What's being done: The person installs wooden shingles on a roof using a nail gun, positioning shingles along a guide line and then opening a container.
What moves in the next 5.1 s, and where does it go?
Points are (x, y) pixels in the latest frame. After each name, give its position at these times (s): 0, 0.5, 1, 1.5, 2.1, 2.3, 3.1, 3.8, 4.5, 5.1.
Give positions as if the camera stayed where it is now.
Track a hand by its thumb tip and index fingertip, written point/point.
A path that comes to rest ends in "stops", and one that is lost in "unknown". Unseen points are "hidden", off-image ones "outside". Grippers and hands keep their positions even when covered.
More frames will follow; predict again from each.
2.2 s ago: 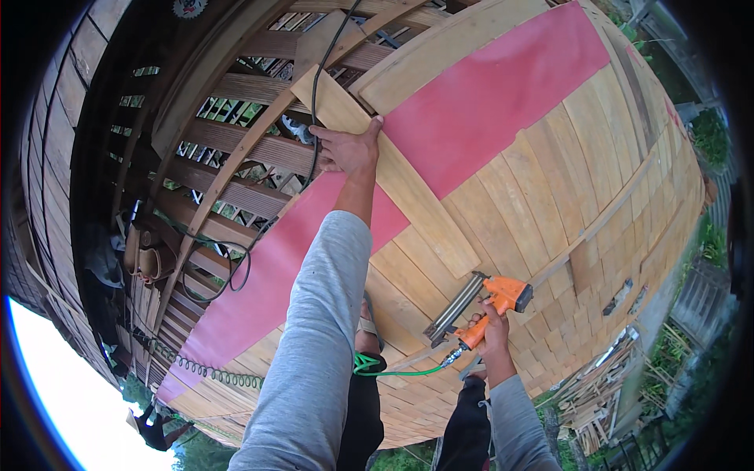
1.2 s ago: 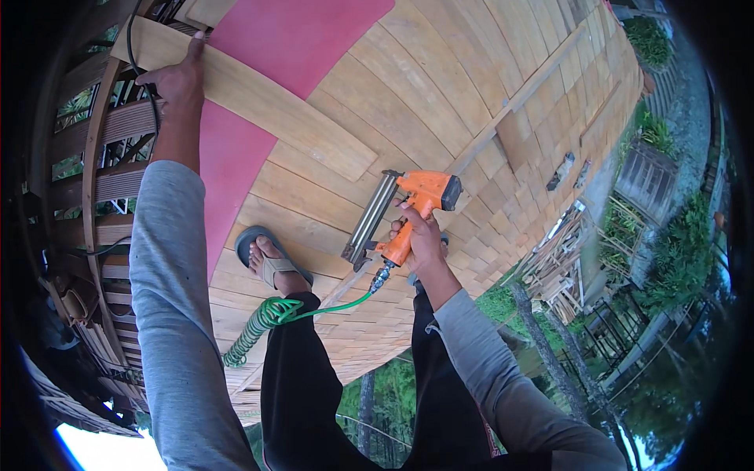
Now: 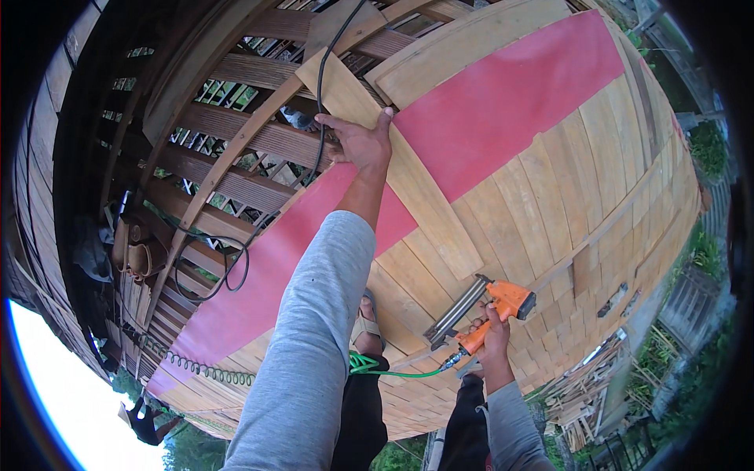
orange pneumatic nail gun: (495, 310) (493, 309) (449, 144) (349, 61) (330, 54) (487, 146) (515, 399) (551, 317) (551, 300) (536, 306)
long thin wooden guide batten: (406, 359) (406, 359) (406, 359) (406, 359) (406, 359) (406, 359) (406, 359) (406, 359) (395, 362) (367, 373)
long light wooden shingle: (401, 165) (400, 167) (392, 154) (395, 149) (403, 167) (403, 169) (411, 192) stops
left hand: (392, 114)/(314, 123) (391, 113)/(314, 122) (394, 120)/(321, 122) (398, 129)/(333, 120) (397, 129)/(330, 124) (398, 118)/(324, 119) (411, 287)/(392, 284) (417, 289)/(359, 256) (349, 356)/(370, 362) (335, 375)/(347, 376)
right hand: (490, 304)/(487, 302) (489, 305)/(488, 304) (426, 171)/(433, 165) (341, 83)/(353, 71) (337, 79)/(352, 58) (458, 161)/(470, 158) (518, 394)/(517, 394) (538, 317)/(544, 309) (535, 292)/(538, 290) (518, 286)/(532, 284)

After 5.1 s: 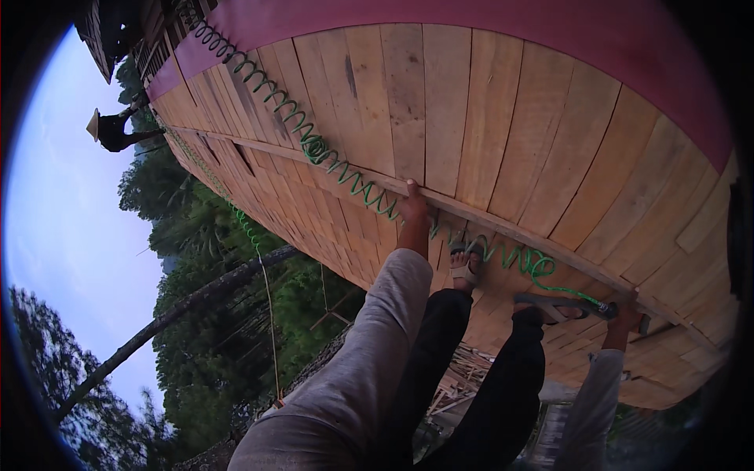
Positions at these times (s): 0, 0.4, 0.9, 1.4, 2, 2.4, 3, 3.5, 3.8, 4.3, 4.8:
orange pneumatic nail gun: (624, 316) (618, 326) (634, 349) (633, 315) (643, 299) (631, 279) (628, 314) (619, 324) (623, 316) (643, 312) (662, 293)
long thin wooden guide batten: (454, 206) (449, 221) (459, 253) (431, 177) (444, 155) (437, 148) (445, 147) (465, 148) (426, 128) (434, 135) (451, 143)
left hand: (410, 174)/(414, 187) (401, 190)/(403, 195) (411, 231)/(413, 234) (372, 146)/(375, 155) (400, 133)/(386, 144) (386, 123)/(385, 136) (368, 111)/(377, 118) (362, 109)/(372, 115) (354, 99)/(364, 103) (370, 105)/(379, 111) (372, 108)/(386, 112)
right hand: (638, 286)/(636, 296) (634, 305)/(628, 304) (652, 334)/(646, 330) (659, 299)/(654, 297) (659, 270)/(655, 271) (656, 248)/(651, 259) (610, 313)/(630, 313) (598, 328)/(615, 330) (600, 321)/(618, 328) (626, 318)/(650, 312) (644, 300)/(664, 291)

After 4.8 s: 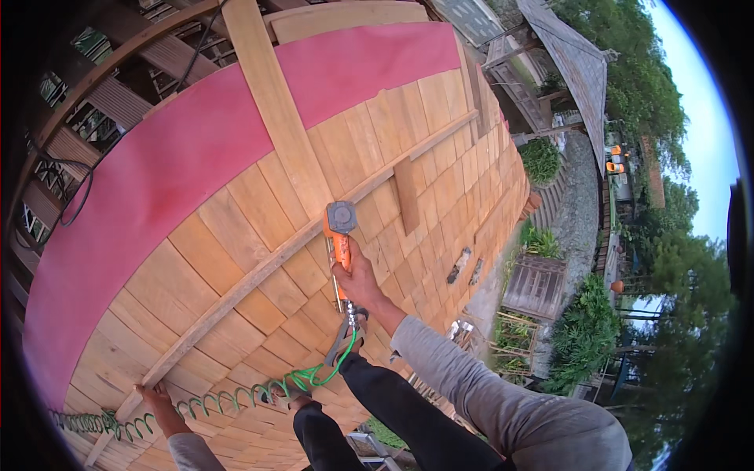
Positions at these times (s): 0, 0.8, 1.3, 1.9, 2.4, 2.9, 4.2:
orange pneumatic nail gun: (339, 239) (346, 223) (347, 219) (346, 218) (353, 217) (345, 216) (348, 219)
long thin wooden guide batten: (179, 350) (158, 351) (163, 354) (163, 358) (171, 363) (173, 367) (153, 368)
left hand: (132, 384)/(141, 375) (139, 364)/(142, 372) (144, 364)/(142, 368) (133, 375)/(149, 377) (130, 381)/(146, 407) (123, 421)/(131, 432) (125, 386)/(134, 392)
right hand: (336, 263)/(340, 235) (339, 226)/(343, 216) (338, 224)/(343, 213) (336, 230)/(343, 214) (349, 222)/(352, 210) (335, 223)/(341, 211) (338, 223)/(345, 212)

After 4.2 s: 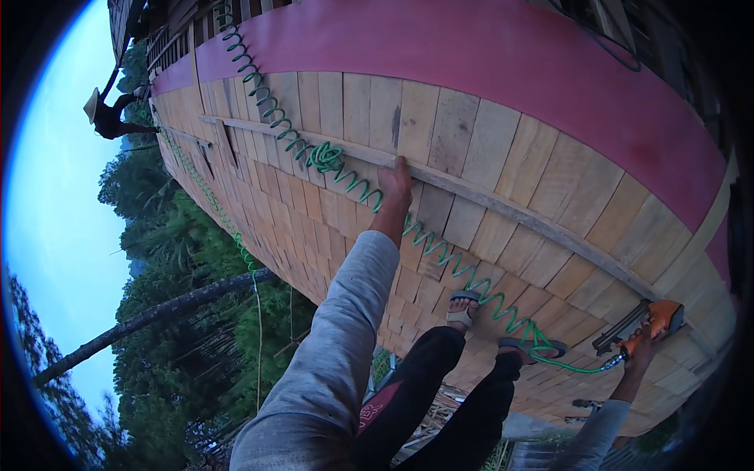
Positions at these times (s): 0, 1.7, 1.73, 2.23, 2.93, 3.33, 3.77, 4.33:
orange pneumatic nail gun: (648, 325) (640, 336) (638, 340) (667, 332) (668, 329) (671, 325) (670, 327) (657, 363)
long thin wooden guide batten: (442, 180) (435, 179) (434, 178) (428, 175) stops
left hand: (403, 152)/(393, 161) (375, 142)/(378, 147) (374, 142)/(379, 147) (366, 138)/(373, 144) (361, 137)/(370, 141) (356, 135)/(364, 139) stops
right hand: (645, 320)/(651, 319) (634, 333)/(639, 331) (633, 335)/(638, 333) (659, 331)/(665, 329) (660, 329)/(666, 325) (661, 327)/(666, 324) (660, 329)/(665, 326) (651, 364)/(657, 361)

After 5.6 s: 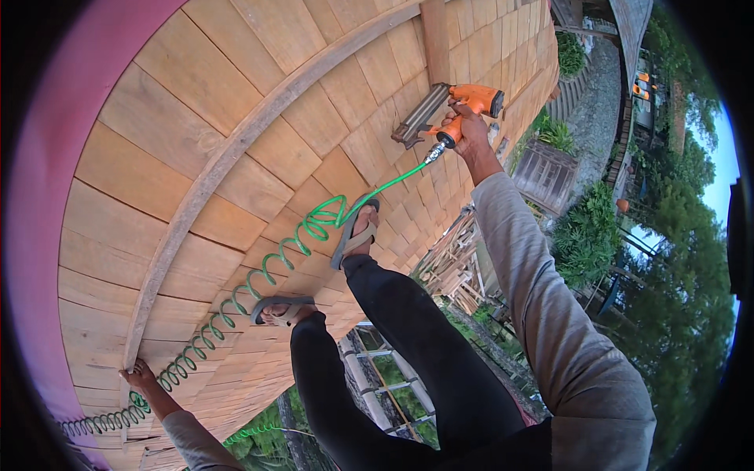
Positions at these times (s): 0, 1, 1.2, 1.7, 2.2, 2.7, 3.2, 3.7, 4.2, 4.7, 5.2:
orange pneumatic nail gun: (457, 112) (461, 113) (471, 107) (411, 77) (482, 237) (410, 312) outside outside outside outside outside
long thin wooden guide batten: (148, 294) (127, 295) (134, 300) (144, 294) (164, 278) (162, 280) (147, 322) stops
left hand: (116, 366)/(121, 356) (109, 367)/(114, 357) (111, 364)/(116, 354) (116, 357)/(122, 345) (122, 343)/(133, 336) (121, 345)/(135, 336) (140, 380)/(151, 367) (253, 467)/(261, 463) outside outside outside
right hand: (455, 103)/(453, 99) (458, 108)/(457, 102) (462, 105)/(464, 99) (399, 91)/(408, 76) (469, 249)/(482, 216) (399, 346)/(407, 325) outside outside outside outside outside

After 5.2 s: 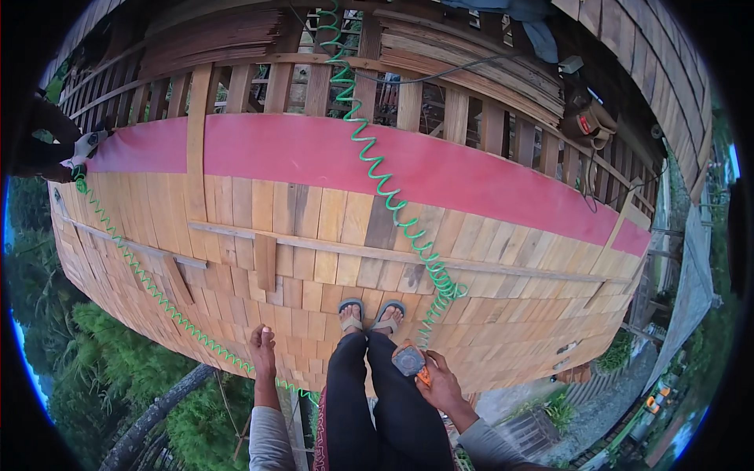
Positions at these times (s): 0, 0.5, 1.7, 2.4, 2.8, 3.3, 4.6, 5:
orange pneumatic nail gun: (411, 363) (363, 370) (267, 307) (270, 301) (292, 306) (399, 329) (438, 326) (468, 268)
long thin wooden guide batten: (436, 260) (436, 260) (379, 250) (376, 248) (449, 258) stops
left hand: (266, 325)/(267, 323) (238, 237)/(240, 247) (232, 222)/(232, 230) (237, 220)/(238, 228) (221, 259)/(224, 265) (233, 302)/(234, 306) (575, 268)/(576, 249) (557, 237)/(554, 222)
right hand: (419, 380)/(424, 350) (370, 388)/(375, 362) (274, 317)/(265, 302) (271, 309)/(266, 293) (293, 316)/(290, 292) (382, 353)/(410, 341) (422, 340)/(441, 329) (447, 284)/(472, 274)

